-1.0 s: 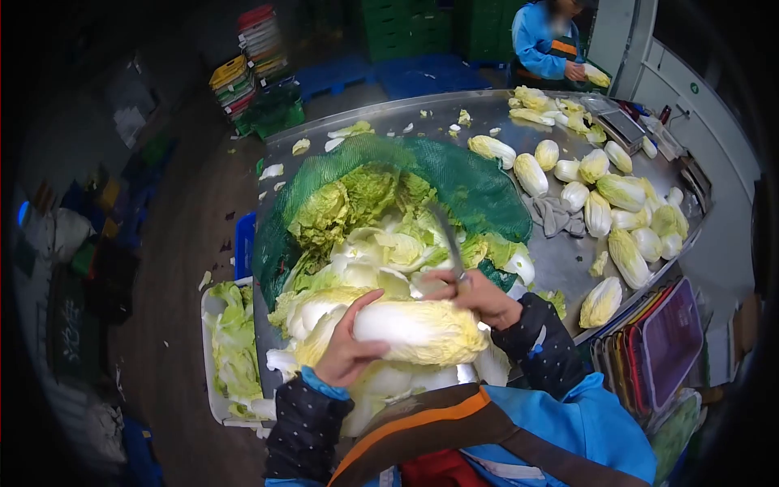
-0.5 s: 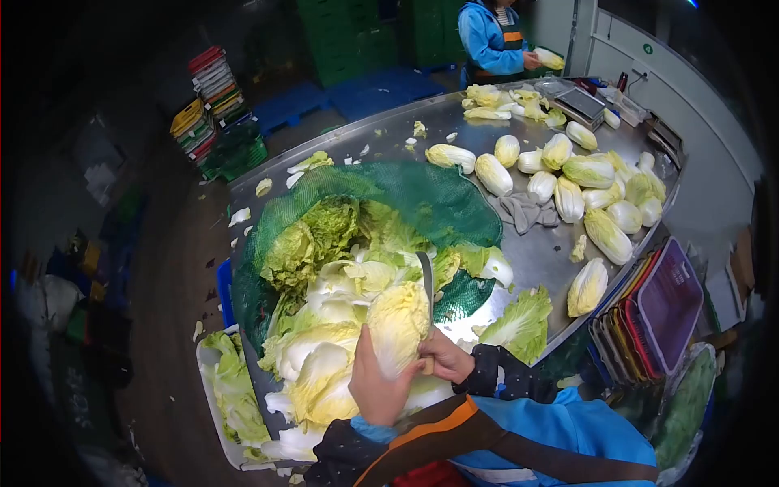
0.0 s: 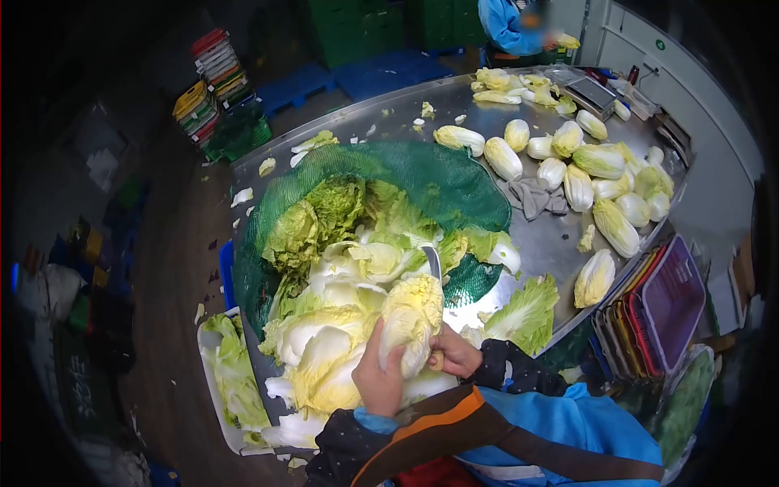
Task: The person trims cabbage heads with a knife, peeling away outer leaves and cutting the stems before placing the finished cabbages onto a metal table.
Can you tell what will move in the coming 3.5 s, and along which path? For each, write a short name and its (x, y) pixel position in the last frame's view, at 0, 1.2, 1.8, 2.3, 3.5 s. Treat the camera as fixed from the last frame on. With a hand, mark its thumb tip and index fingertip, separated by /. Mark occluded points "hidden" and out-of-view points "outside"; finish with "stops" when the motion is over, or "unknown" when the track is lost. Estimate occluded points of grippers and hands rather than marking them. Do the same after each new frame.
pale yellow napa cabbage head: (410, 323) (424, 305) (379, 314) (398, 359) (624, 214)
trimming knife: (435, 286) (475, 254) (487, 303) (453, 262) (613, 193)
left hand: (401, 347)/(381, 328) (415, 353)/(388, 304) (404, 342)/(376, 299) (417, 391)/(399, 325) (422, 328)/(419, 318)
right hand: (428, 336)/(407, 319) (473, 292)/(458, 276) (464, 313)/(456, 296) (475, 282)/(465, 273) (608, 218)/(623, 221)

